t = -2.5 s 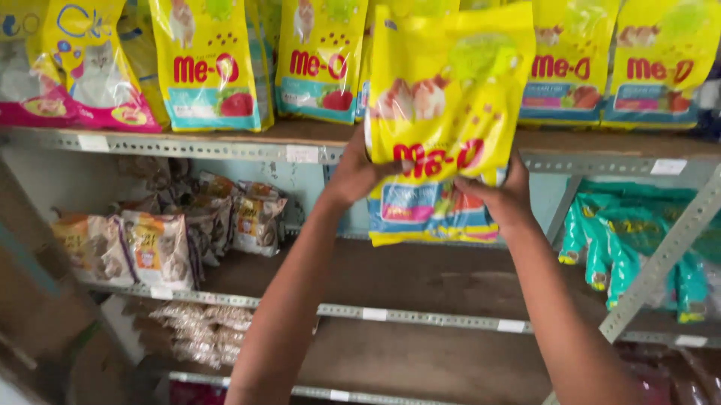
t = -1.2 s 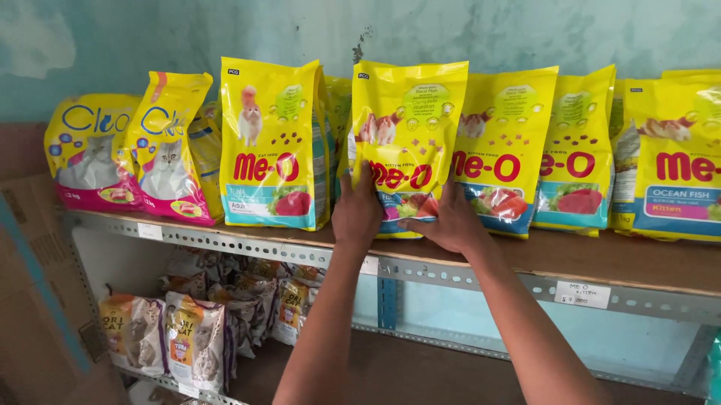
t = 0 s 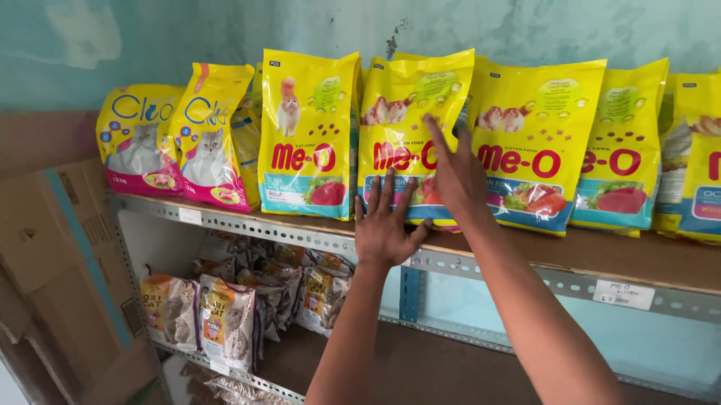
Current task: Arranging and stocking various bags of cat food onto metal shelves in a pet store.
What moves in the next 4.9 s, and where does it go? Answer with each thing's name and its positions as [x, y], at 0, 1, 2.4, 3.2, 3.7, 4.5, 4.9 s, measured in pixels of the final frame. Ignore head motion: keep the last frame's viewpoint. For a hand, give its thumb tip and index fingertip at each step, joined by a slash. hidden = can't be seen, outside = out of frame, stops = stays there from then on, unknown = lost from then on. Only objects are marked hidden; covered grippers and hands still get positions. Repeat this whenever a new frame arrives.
yellow and blue Me-O kitten food bag: [411, 137] hidden hidden hidden hidden [433, 174] [433, 174]
left hand: [429, 222]/[416, 179] outside outside outside outside outside outside
right hand: [439, 158]/[443, 120] outside outside outside outside outside outside

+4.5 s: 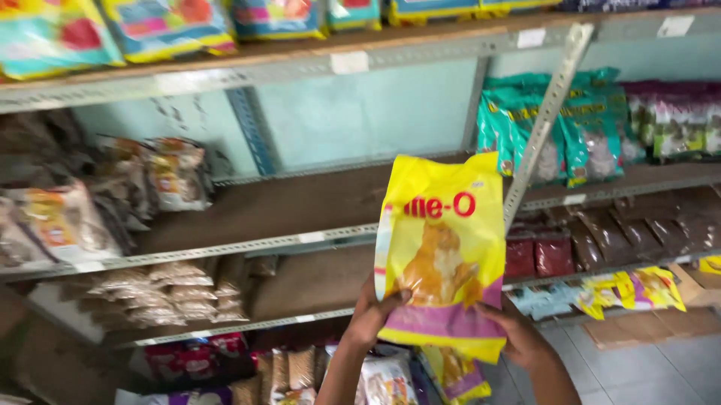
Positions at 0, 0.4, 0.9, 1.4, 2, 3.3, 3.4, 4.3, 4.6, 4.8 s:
yellow and purple Me-O Persian bag: [443, 256] [380, 132] outside outside outside outside stops
left hand: [412, 293]/[412, 268] [341, 230]/[331, 165] [268, 10]/outside [250, 13]/outside [263, 7]/outside [279, 37]/[271, 17] [283, 71]/[281, 44] outside outside outside
right hand: [474, 308]/[471, 287] [405, 212]/[418, 197] outside outside outside [343, 106]/[334, 73] [364, 157]/[358, 137] outside outside outside

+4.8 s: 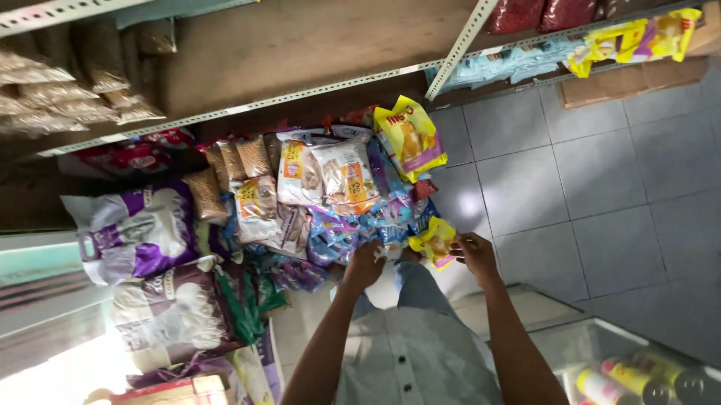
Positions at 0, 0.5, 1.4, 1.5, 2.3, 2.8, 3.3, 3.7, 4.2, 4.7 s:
yellow and purple Me-O Persian bag: [410, 137] [410, 137] [408, 126] [407, 127] [442, 121] [501, 52] hidden hidden hidden hidden
left hand: [382, 256]/[382, 246] [416, 203]/[412, 197] [415, 147]/[391, 150] [414, 146]/[395, 148] [424, 153]/[424, 138] [466, 132]/[461, 47] unknown
right hand: [453, 236]/[454, 238] [449, 167]/[454, 165] [417, 137]/[428, 129] [418, 137]/[428, 133] [459, 154]/[463, 132] [525, 136]/[519, 72] unknown

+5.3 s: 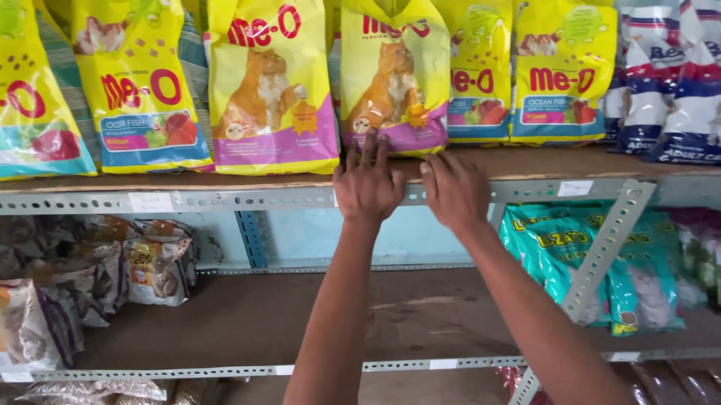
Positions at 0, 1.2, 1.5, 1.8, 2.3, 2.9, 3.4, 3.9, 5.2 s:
left hand: [394, 172]/[383, 137] outside outside outside outside outside outside outside outside
right hand: [423, 165]/[425, 155] outside outside outside outside outside outside outside outside

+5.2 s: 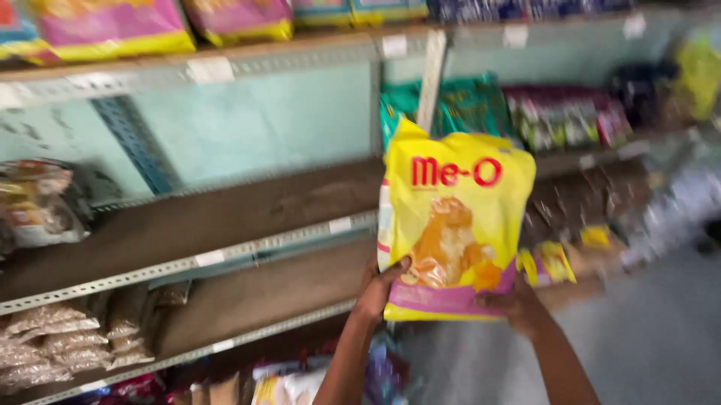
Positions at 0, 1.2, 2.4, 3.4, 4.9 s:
yellow and purple Me-O Persian bag: [453, 223] outside outside hidden hidden
left hand: [413, 263]/[414, 251] outside [332, 46]/[328, 26] outside outside
right hand: [476, 303]/[473, 259] outside [376, 13]/[376, 9] [421, 383]/[420, 380] outside

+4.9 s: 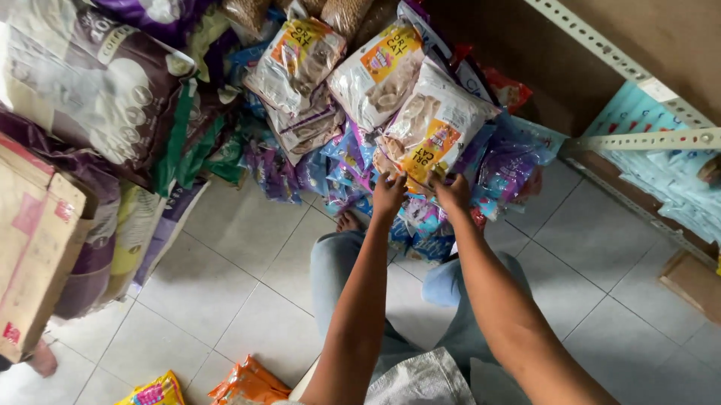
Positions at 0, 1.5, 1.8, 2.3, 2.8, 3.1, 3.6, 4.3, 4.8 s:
white and orange Ori Cat bag: [434, 126] [525, 209] [397, 234] [344, 240] [407, 300] hidden hidden hidden hidden

